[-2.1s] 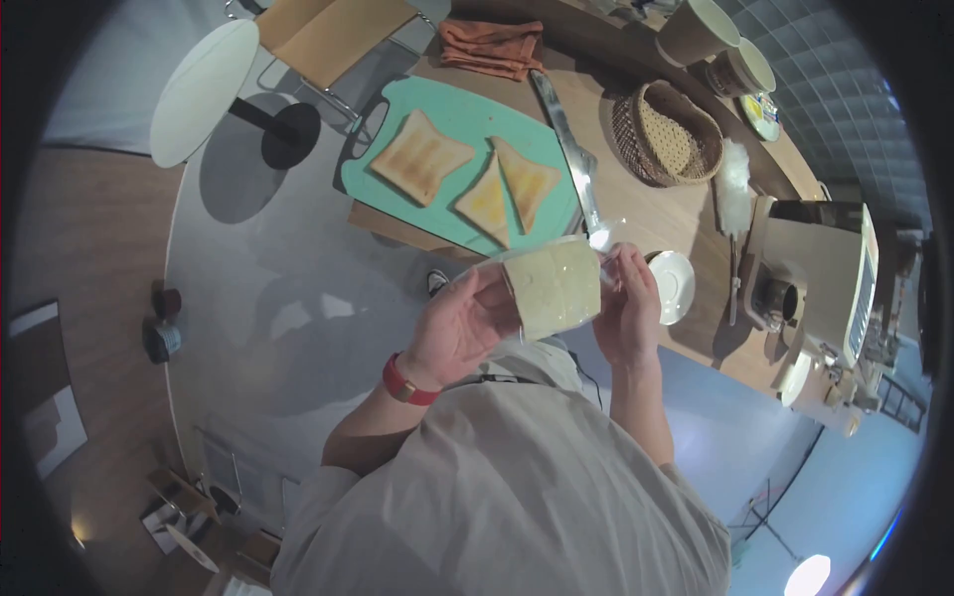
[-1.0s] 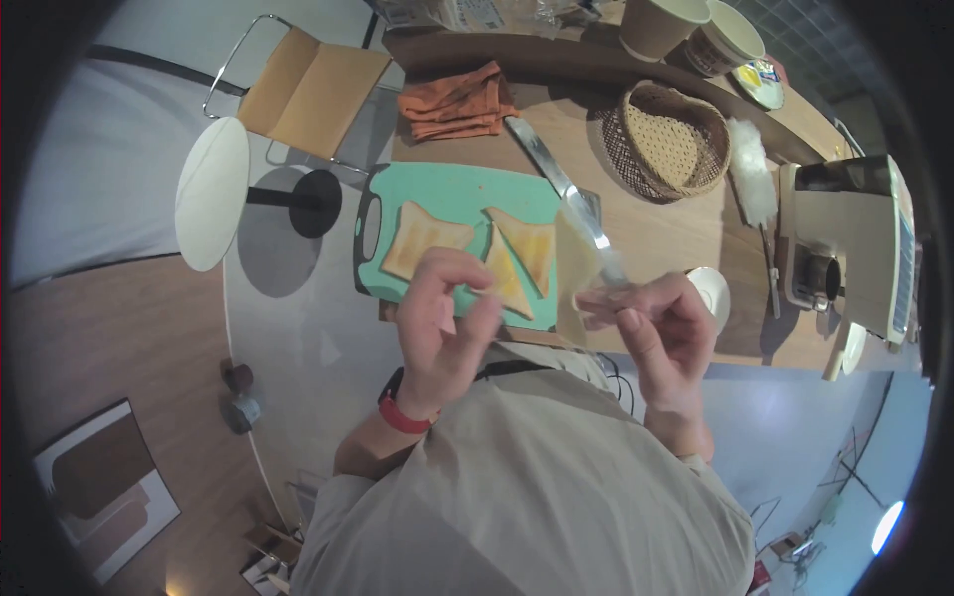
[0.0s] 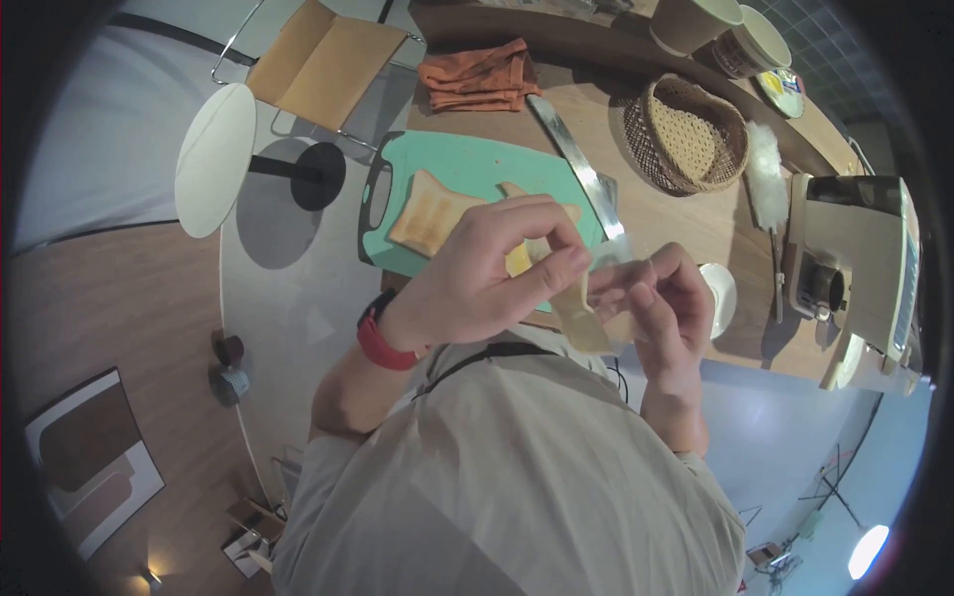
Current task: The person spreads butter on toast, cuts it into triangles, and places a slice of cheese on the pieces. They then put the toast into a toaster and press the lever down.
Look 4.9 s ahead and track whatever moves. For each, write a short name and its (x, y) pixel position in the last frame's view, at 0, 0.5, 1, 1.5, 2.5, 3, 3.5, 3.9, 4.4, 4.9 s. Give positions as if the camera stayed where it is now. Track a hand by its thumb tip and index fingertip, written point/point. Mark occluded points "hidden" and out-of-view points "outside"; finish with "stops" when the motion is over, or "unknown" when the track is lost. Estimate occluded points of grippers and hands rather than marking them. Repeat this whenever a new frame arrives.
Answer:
pale cheese slice: (574, 302) (596, 303) (598, 279) (596, 266) (628, 292) (615, 246) (603, 249) (596, 231) (591, 257) (580, 256)
clear plastic cheese wrapper: (607, 283) (625, 282) (636, 277) (652, 279) (658, 280) (647, 262) (646, 249) (632, 251) (640, 245) (645, 260)
left hand: (593, 248)/(567, 267) (623, 245)/(572, 280) (640, 295)/(600, 268) (632, 278)/(613, 245) (626, 245)/(589, 266) (654, 291)/(584, 266) (599, 244)/(567, 261) (622, 269)/(577, 281) (598, 270)/(551, 300) (567, 260)/(533, 274)
right hand: (633, 279)/(635, 296) (631, 276)/(637, 289) (649, 275)/(653, 291) (644, 287)/(657, 300) (668, 270)/(664, 283) (683, 260)/(671, 268) (687, 249)/(675, 262) (669, 256)/(662, 269) (689, 233)/(678, 243) (705, 241)/(695, 252)

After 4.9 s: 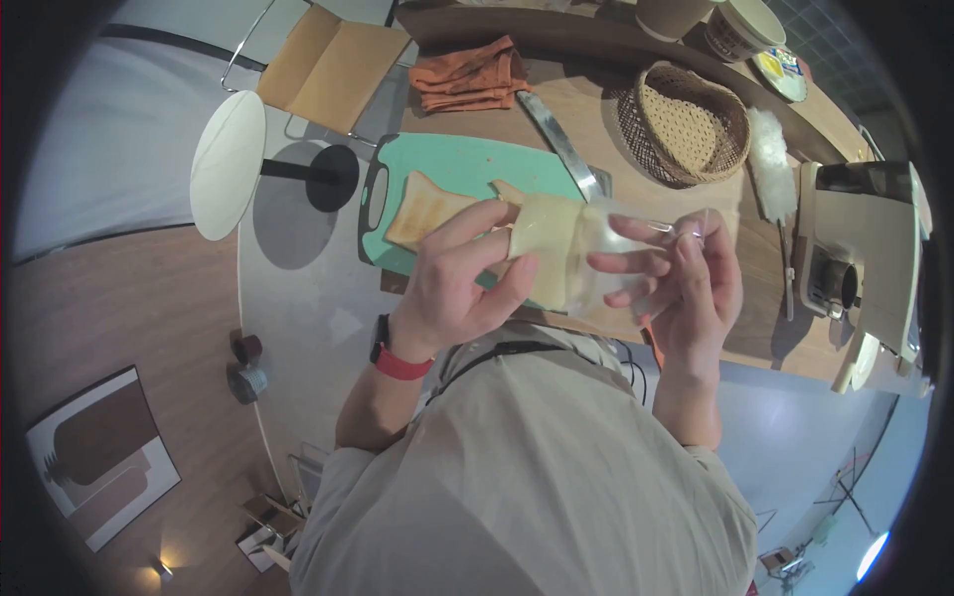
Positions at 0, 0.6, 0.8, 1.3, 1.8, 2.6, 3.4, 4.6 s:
pale cheese slice: (549, 249) (535, 239) (515, 236) (444, 235) (289, 290) (280, 283) (292, 245) (466, 427)
clear plastic cheese wrapper: (620, 252) (628, 248) (625, 243) (627, 228) (558, 253) (377, 259) hidden hidden
left hand: (535, 253)/(504, 269) (525, 219)/(508, 257) (497, 211)/(508, 228) (408, 222)/(423, 196) (260, 295)/(282, 290) (267, 287)/(281, 284) (278, 254)/(295, 246) (430, 425)/(451, 402)
right hand: (685, 229)/(675, 241) (687, 221)/(674, 228) (698, 216)/(683, 221) (714, 212)/(704, 219) (609, 227)/(555, 211) (386, 244)/(388, 251) (353, 216)/(345, 230) (485, 452)/(491, 456)

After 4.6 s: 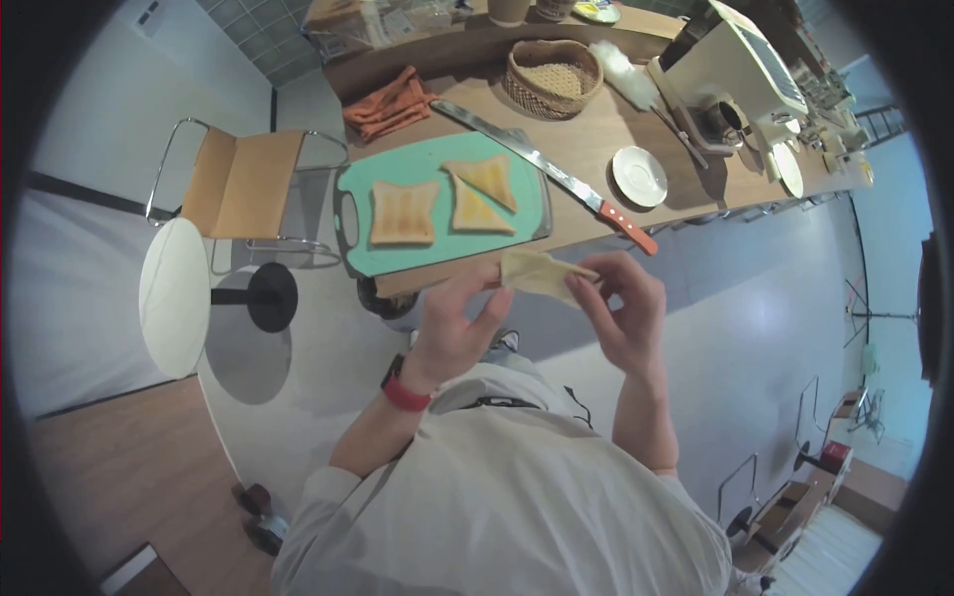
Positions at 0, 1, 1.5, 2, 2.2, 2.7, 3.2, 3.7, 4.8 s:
pale cheese slice: (541, 276) (520, 164) (532, 150) (547, 141) (565, 135) (563, 156) (520, 208) (476, 206) (476, 211)
left hand: (510, 298)/(515, 276) (497, 168)/(491, 159) (497, 155)/(505, 147) (506, 154)/(517, 137) (543, 134)/(536, 122) (561, 143)/(556, 148) (514, 227)/(511, 224) (481, 220)/(473, 219) (490, 229)/(474, 226)
right hand: (570, 282)/(576, 285) (543, 158)/(545, 146) (556, 137)/(555, 128) (582, 124)/(577, 123) (608, 120)/(596, 115) (583, 124)/(556, 117) (524, 186)/(510, 174) (473, 182)/(451, 174) (463, 185)/(437, 189)

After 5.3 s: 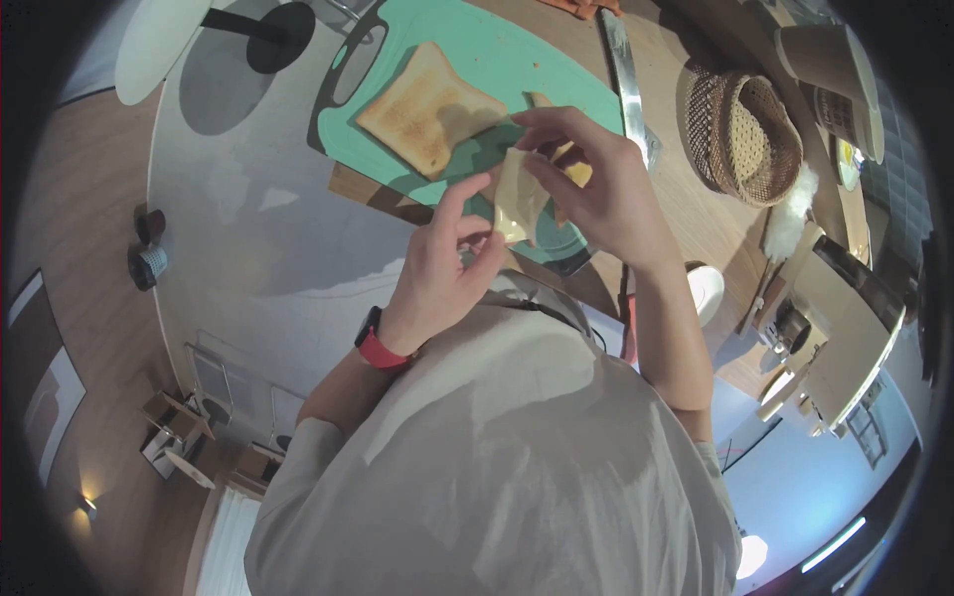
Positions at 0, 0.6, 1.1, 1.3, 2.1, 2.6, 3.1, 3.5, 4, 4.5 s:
pale cheese slice: (517, 195) (448, 141) (445, 142) (444, 140) (452, 133) stops
buttered toast triangle: (505, 185) (505, 185) (505, 185) (505, 185) (511, 174) (522, 200) (629, 264) (712, 430) (745, 470) (812, 430)
left hand: (504, 235)/(491, 182) (427, 168)/(426, 141) (428, 165)/(421, 140) (428, 166)/(422, 139) (407, 147)/(391, 177) (488, 204)/(482, 180) (603, 281)/(602, 232) (696, 453)/(706, 417) (731, 492)/(748, 471) (791, 466)/(802, 445)
right hand: (533, 156)/(512, 129) (476, 111)/(459, 82) (479, 114)/(460, 86) (478, 112)/(459, 86) (517, 226)/(541, 208) (532, 250)/(545, 238) (635, 326)/(659, 308) (710, 466)/(708, 454) (743, 495)/(740, 490) (810, 458)/(808, 454)

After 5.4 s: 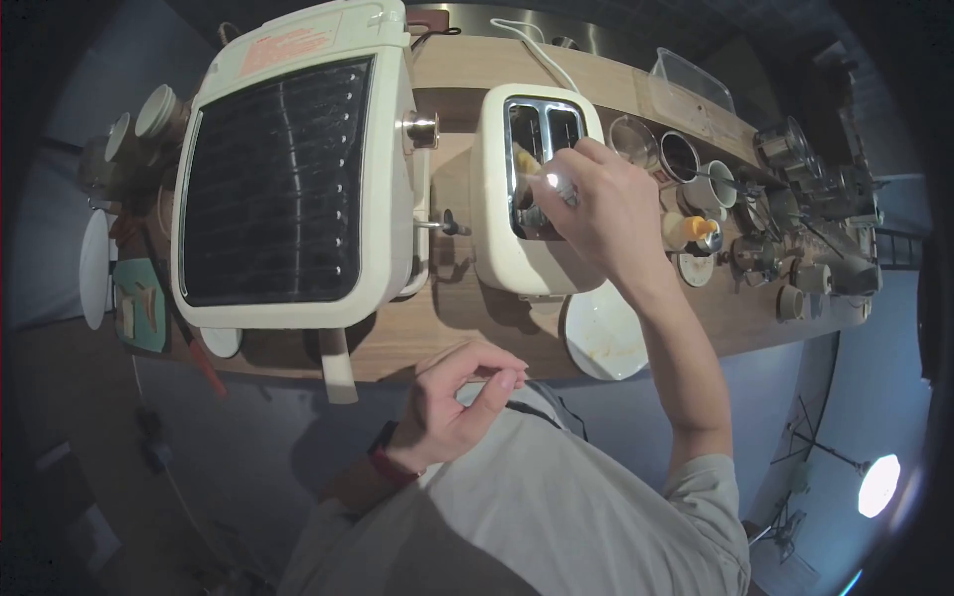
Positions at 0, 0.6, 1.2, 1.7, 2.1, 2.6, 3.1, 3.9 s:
left hand: (509, 372)/(521, 375) (512, 341)/(507, 355) (500, 316)/(505, 308) (479, 339)/(483, 344) (468, 349)/(471, 353) (478, 336)/(487, 323) (489, 329)/(486, 303) (187, 419)/(206, 410)
right hand: (546, 178)/(564, 189) (594, 256)/(589, 270) (528, 309)/(535, 317) (516, 305)/(538, 305) (543, 306)/(538, 324) (540, 305)/(544, 327) (529, 305)/(545, 320) (542, 301)/(545, 331)

